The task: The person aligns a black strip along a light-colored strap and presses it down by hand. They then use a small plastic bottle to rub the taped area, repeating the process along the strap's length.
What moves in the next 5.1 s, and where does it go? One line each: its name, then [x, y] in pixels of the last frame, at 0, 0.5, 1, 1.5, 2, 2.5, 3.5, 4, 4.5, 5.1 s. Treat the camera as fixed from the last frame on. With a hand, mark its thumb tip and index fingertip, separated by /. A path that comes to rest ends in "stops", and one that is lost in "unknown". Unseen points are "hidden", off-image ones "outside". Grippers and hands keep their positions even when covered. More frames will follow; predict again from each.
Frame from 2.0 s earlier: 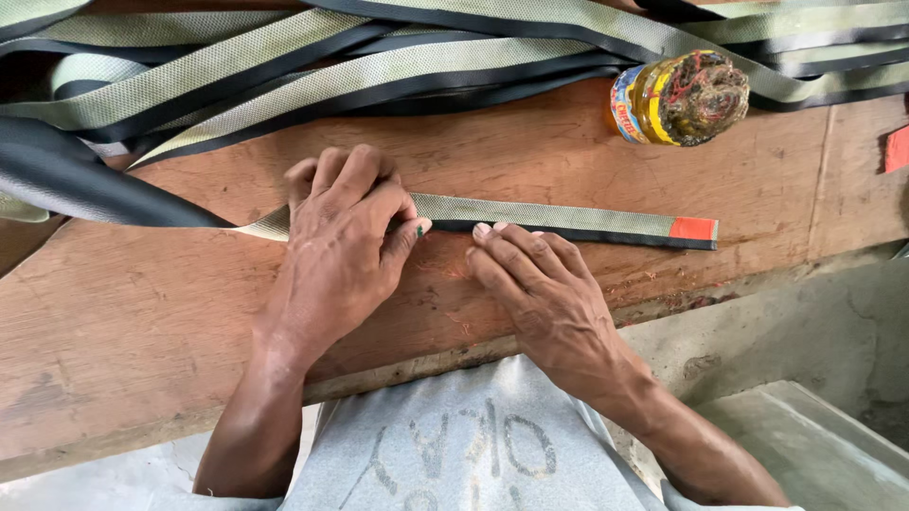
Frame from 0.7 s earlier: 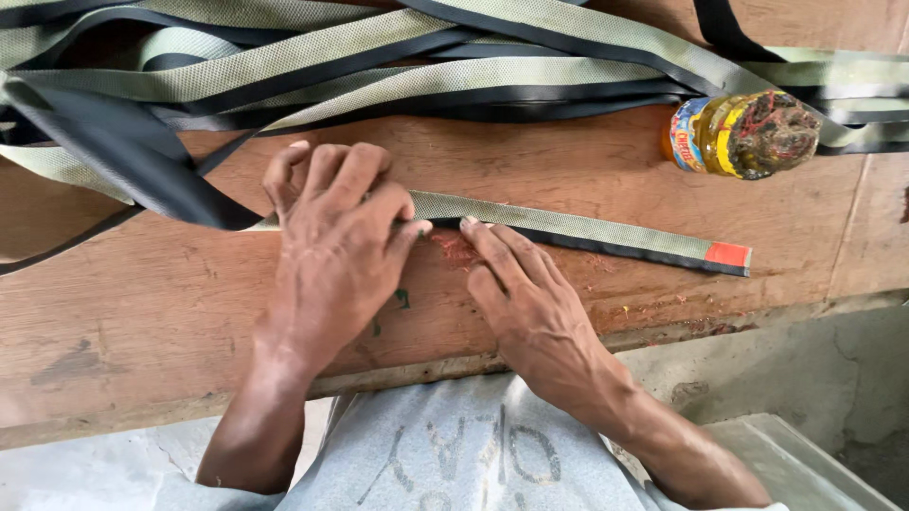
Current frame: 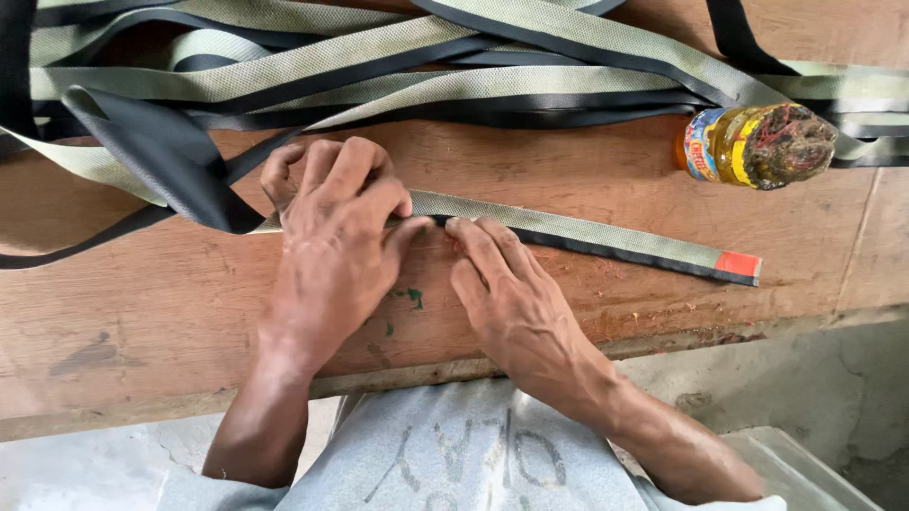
long pale green and black strap with orange ends: [438, 207] [433, 205] [442, 208] [614, 241] [600, 238] [598, 240] [591, 236] [569, 235] [561, 235] [538, 230]
left hand: [432, 223]/[405, 215] [421, 220]/[397, 215] [395, 208]/[376, 208] [600, 255]/[581, 252] [564, 260]/[553, 237] [329, 138]/[319, 159] [577, 253]/[570, 250] [560, 258]/[536, 248] [539, 251]/[531, 242] [510, 253]/[495, 242]
right hand: [472, 283]/[465, 266] [484, 289]/[439, 222] [588, 304]/[559, 243] [617, 305]/[607, 267] [628, 307]/[610, 261] [635, 297]/[624, 264] [623, 310]/[612, 260] [596, 309]/[584, 290] [594, 308]/[579, 252] [568, 311]/[557, 273]

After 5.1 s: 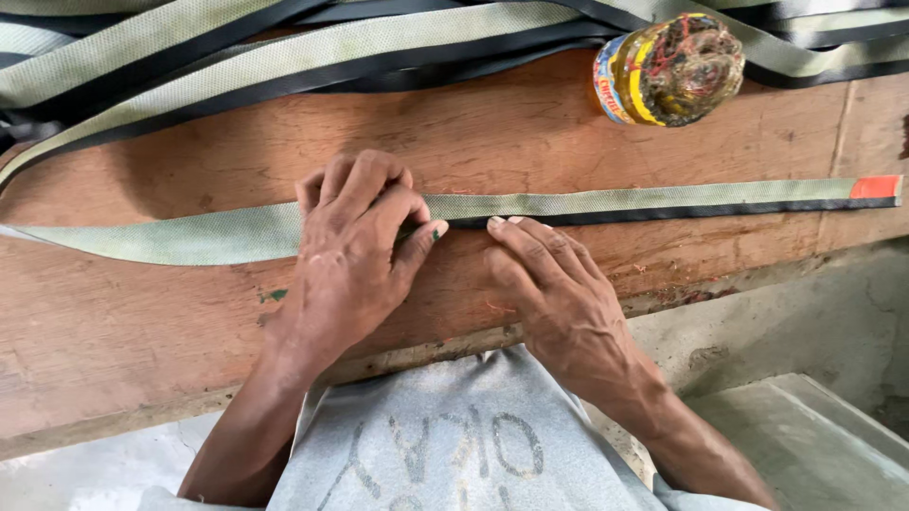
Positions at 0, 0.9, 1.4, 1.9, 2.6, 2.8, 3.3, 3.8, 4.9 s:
long pale green and black strap with orange ends: [466, 209] [438, 217] [427, 216] [414, 213] [383, 215] [375, 221] [358, 219] [365, 217] [529, 219]
left hand: [438, 236]/[418, 227] [410, 235]/[399, 227] [426, 240]/[387, 234] [394, 233]/[377, 233] [354, 235]/[334, 235] [360, 242]/[335, 242] [332, 246]/[309, 241] [338, 240]/[316, 233] [507, 241]/[492, 234]
right hand: [512, 288]/[493, 251] [505, 295]/[457, 247] [480, 299]/[460, 273] [495, 303]/[434, 234] [454, 296]/[411, 246] [431, 303]/[389, 235] [425, 301]/[373, 247] [410, 294]/[370, 242] [581, 258]/[561, 226]

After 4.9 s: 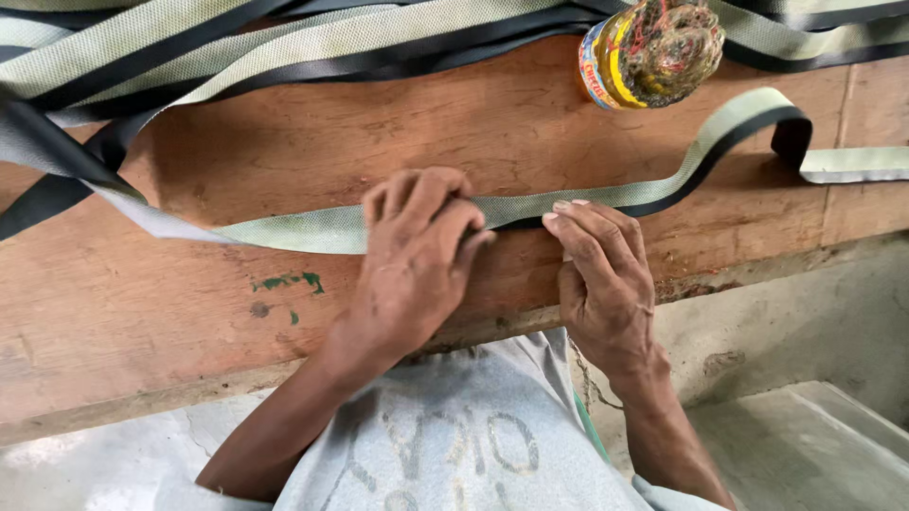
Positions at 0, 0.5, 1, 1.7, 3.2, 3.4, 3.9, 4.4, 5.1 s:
long pale green and black strap with orange ends: [518, 210] [509, 210] [498, 211] [497, 211] [437, 222] [431, 223] [411, 220] [399, 227] [376, 230]
left hand: [496, 232]/[480, 224] [479, 235]/[467, 229] [465, 231]/[451, 230] [473, 229]/[450, 228] [403, 244]/[389, 240] [404, 243]/[387, 241] [397, 245]/[368, 244] [374, 244]/[354, 244] [344, 254]/[326, 251]
right hand: [572, 251]/[551, 217] [541, 272]/[524, 257] [536, 277]/[518, 249] [513, 290]/[499, 255] [490, 293]/[463, 263] [489, 290]/[450, 244] [464, 300]/[452, 282] [469, 302]/[425, 247] [454, 306]/[409, 268]

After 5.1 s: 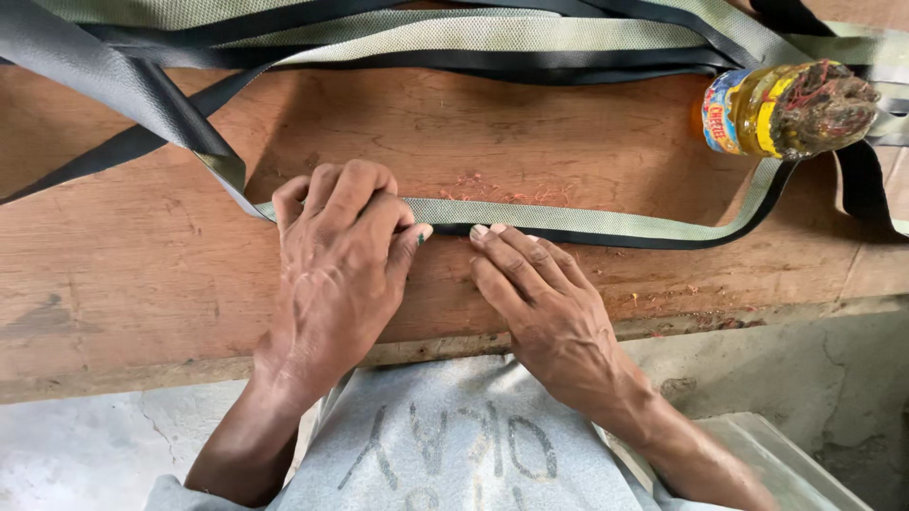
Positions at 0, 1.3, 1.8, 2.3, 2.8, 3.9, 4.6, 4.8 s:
long pale green and black strap with orange ends: [454, 214] [416, 212] [450, 207] [580, 222] [515, 228] [538, 242] [626, 258] [624, 259]
left hand: [423, 233]/[408, 227] [382, 228]/[370, 220] [386, 217]/[371, 212] [515, 234]/[518, 216] [436, 216]/[437, 179] [482, 283]/[496, 282] [470, 211]/[497, 202] [472, 241]/[493, 212]
right hand: [511, 302]/[477, 258] [467, 278]/[413, 225] [610, 282]/[597, 237] [706, 243]/[714, 222] [546, 261]/[562, 231] [745, 189]/[751, 163] [877, 332]/[883, 325] outside

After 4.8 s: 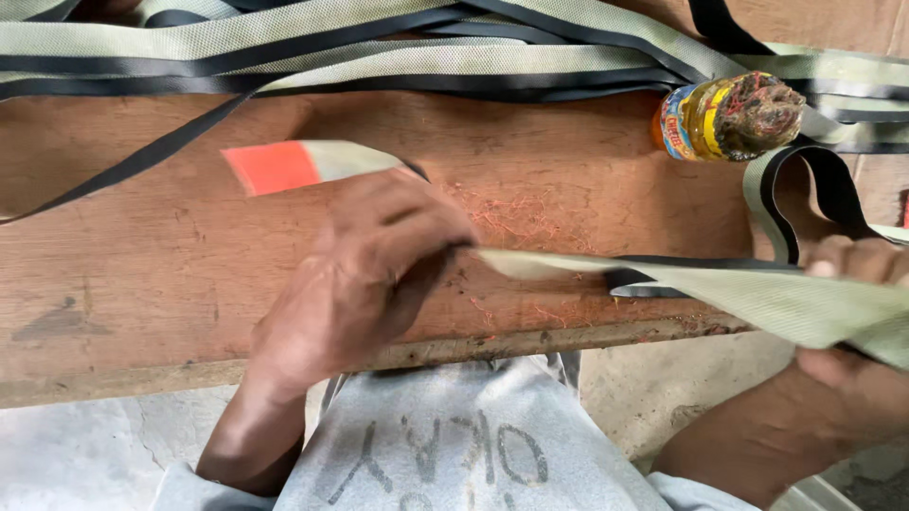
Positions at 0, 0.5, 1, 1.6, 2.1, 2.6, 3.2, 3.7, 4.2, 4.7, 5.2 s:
long pale green and black strap with orange ends: [596, 268] [625, 282] [518, 245] [508, 261] [555, 241] [569, 257] [562, 247] [549, 245] [544, 244] [529, 240] [520, 241]
left hand: [455, 252]/[471, 224] [456, 282]/[471, 257] [99, 242]/[61, 194] [253, 161]/[286, 135] [498, 242]/[530, 244] [518, 269]/[542, 249] [534, 261]/[527, 256] [526, 255]/[514, 250] [528, 254]/[509, 251] [499, 256]/[480, 246] [499, 250]/[483, 249]
right hand: [871, 316]/[878, 327] [901, 292]/[892, 296] [594, 259]/[588, 229] [604, 280]/[611, 266] [646, 255]/[667, 225] [579, 297]/[583, 282] [573, 303]/[563, 273] [565, 308]/[554, 269] [560, 305]/[540, 264] [541, 316]/[536, 286] [537, 311]/[527, 260]

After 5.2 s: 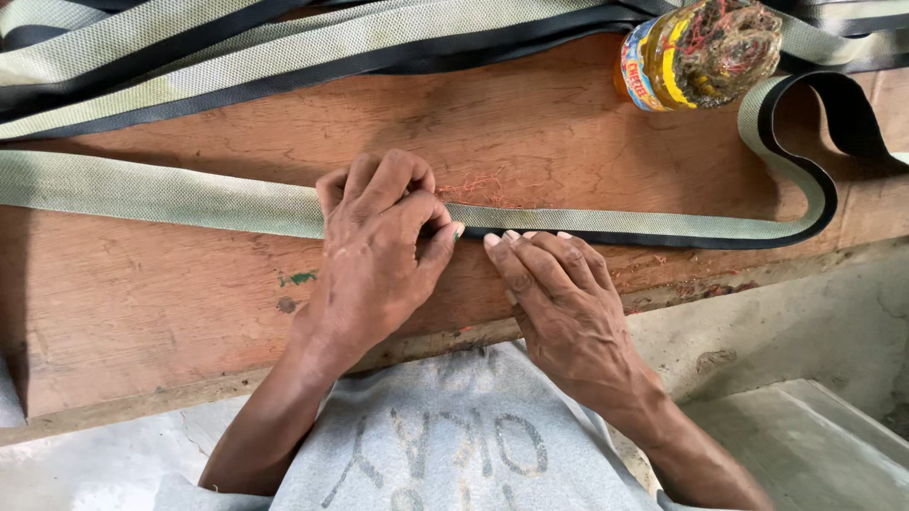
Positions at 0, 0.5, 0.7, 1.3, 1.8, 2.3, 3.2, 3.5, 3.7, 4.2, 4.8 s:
long pale green and black strap with orange ends: [480, 220] [460, 219] [452, 222] [435, 223] [412, 228] [390, 220] [351, 214] [347, 214] [350, 213] [386, 219] [560, 200]
left hand: [458, 234]/[438, 235] [447, 243]/[419, 231] [427, 237]/[406, 237] [435, 233]/[392, 217] [385, 238]/[362, 238] [368, 241]/[335, 231] [334, 227]/[299, 225] [320, 223]/[294, 222] [327, 224]/[296, 224] [315, 221]/[294, 220] [498, 215]/[472, 220]
right hand: [511, 291]/[490, 240] [504, 305]/[495, 281] [498, 302]/[483, 270] [476, 289]/[455, 246] [475, 303]/[441, 256] [450, 300]/[437, 284] [440, 297]/[381, 256] [425, 294]/[360, 237] [399, 281]/[346, 221] [525, 311]/[459, 248] [745, 236]/[735, 206]

